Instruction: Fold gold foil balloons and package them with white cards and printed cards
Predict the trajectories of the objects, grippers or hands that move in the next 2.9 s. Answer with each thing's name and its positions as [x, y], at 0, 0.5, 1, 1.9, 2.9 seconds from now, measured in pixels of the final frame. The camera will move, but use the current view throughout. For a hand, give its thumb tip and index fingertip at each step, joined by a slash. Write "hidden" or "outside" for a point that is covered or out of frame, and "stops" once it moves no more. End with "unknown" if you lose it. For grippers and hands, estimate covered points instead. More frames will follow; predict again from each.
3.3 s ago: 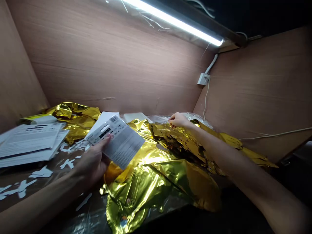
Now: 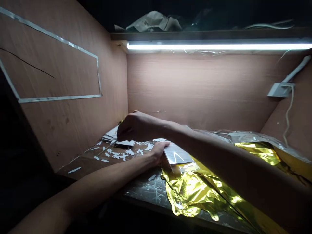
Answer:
printed card package in clear sleeve: [177, 154] [177, 151] [175, 144] [175, 145] [180, 150]
thin plastic straw: hidden [153, 139] [199, 155] [202, 153] hidden
left hand: [171, 142]/[171, 143] [170, 141]/[173, 142] [168, 137]/[171, 137] [168, 137]/[172, 136] unknown
right hand: [118, 132]/[124, 137] [167, 135]/[167, 138] [210, 159]/[209, 161] [213, 157]/[209, 158] [202, 165]/[195, 154]

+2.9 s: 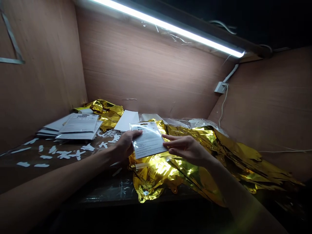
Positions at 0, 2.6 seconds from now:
printed card package in clear sleeve: [148, 140] [157, 153]
right hand: [167, 152]/[161, 142] [171, 164]/[169, 168]

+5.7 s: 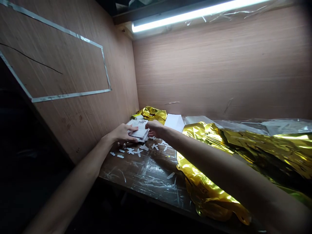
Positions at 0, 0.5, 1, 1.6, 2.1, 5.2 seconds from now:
stack of packaged printed cards: [138, 135] [139, 128] [137, 122] [133, 119] [131, 117] [133, 121]
left hand: [137, 141]/[139, 130] [135, 128]/[137, 123] [131, 124]/[131, 125] [129, 122]/[129, 126] [127, 120]/[127, 125] [123, 111]/[119, 115]
right hand: [144, 129]/[145, 126] [144, 125]/[145, 127] [143, 123]/[142, 121] [139, 130]/[141, 128] [139, 141]/[140, 135] [136, 122]/[141, 124]

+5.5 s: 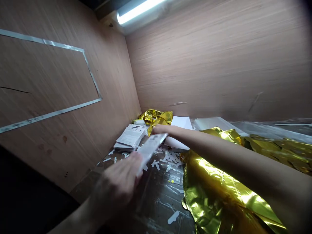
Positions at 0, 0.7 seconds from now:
left hand: [138, 173]/[148, 157] [138, 144]/[138, 134]
right hand: [153, 138]/[154, 137] [148, 153]/[148, 149]

